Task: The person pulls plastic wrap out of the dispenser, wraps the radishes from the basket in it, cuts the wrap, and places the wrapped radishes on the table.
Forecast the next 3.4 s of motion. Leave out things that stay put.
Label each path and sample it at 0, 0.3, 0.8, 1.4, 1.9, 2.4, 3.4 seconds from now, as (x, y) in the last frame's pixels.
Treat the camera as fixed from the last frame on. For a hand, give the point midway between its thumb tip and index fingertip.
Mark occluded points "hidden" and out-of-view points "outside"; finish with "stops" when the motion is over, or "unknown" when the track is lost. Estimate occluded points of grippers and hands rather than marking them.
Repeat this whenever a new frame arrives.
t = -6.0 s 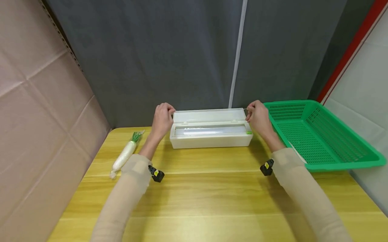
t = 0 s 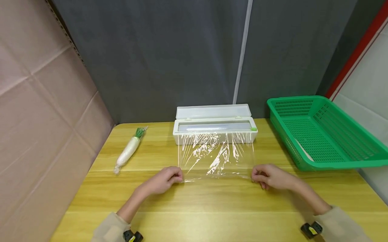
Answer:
left hand: (181, 183) (181, 184) (179, 187) (181, 187) (183, 186) (182, 180) (182, 175)
right hand: (255, 181) (257, 182) (260, 185) (254, 179) (253, 181) (252, 180) (259, 156)

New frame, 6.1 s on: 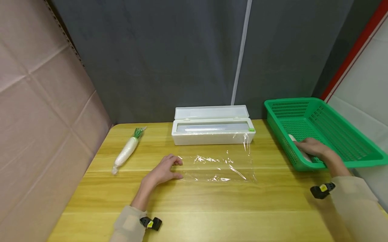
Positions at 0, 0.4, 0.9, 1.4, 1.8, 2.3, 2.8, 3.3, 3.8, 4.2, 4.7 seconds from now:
white radish with green top: (299, 148) (299, 135) (297, 119) (278, 118) (255, 120) (234, 130) (218, 142) (214, 153) (214, 156) stops
right hand: (299, 148) (299, 134) (299, 117) (279, 116) (256, 121) (234, 132) (219, 145) (214, 154) (214, 157) (214, 157) (218, 155)

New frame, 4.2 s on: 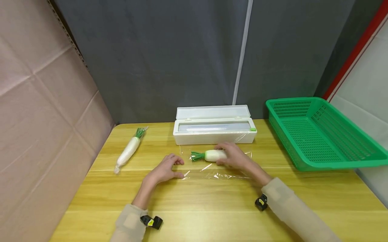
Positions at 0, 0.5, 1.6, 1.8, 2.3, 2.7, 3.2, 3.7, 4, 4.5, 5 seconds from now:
clear plastic wrap sheet: (216, 163) (216, 163) (216, 165) (216, 166) (217, 165) (217, 164) (217, 154) (217, 149) (217, 148) stops
left hand: (183, 172) (183, 170) (181, 180) (180, 180) (179, 178) (180, 175) (179, 168) (180, 152) (180, 147) (181, 144) (181, 144)
right hand: (215, 157) (219, 154) (245, 168) (251, 172) (254, 179) (256, 177) (258, 167) (256, 153) (255, 148) (253, 145) (252, 144)

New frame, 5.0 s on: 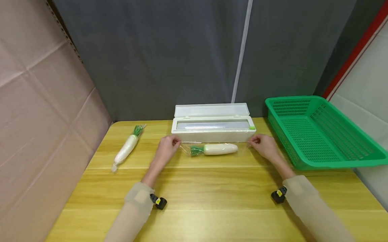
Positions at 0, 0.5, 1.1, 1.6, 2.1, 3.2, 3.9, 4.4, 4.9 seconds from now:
left hand: (179, 142) (180, 143) (179, 142) (179, 142) (177, 138) (201, 133) (218, 130) (236, 130) (249, 125)
right hand: (250, 143) (250, 142) (250, 143) (251, 142) (260, 135) (245, 126) stops

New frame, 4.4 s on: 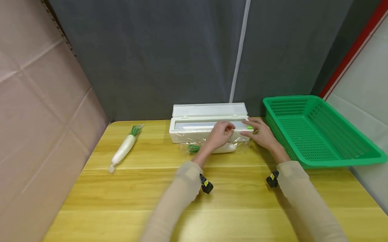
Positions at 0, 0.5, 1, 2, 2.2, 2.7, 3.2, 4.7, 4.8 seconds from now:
small green cutter slider: (250, 128) (250, 128) (250, 128) (250, 127) (250, 128) (248, 128) (245, 128) (220, 128) (219, 128)
left hand: (234, 130) (247, 125) (250, 127) (248, 127) (247, 127) (246, 128) (243, 128) (220, 129) (218, 129)

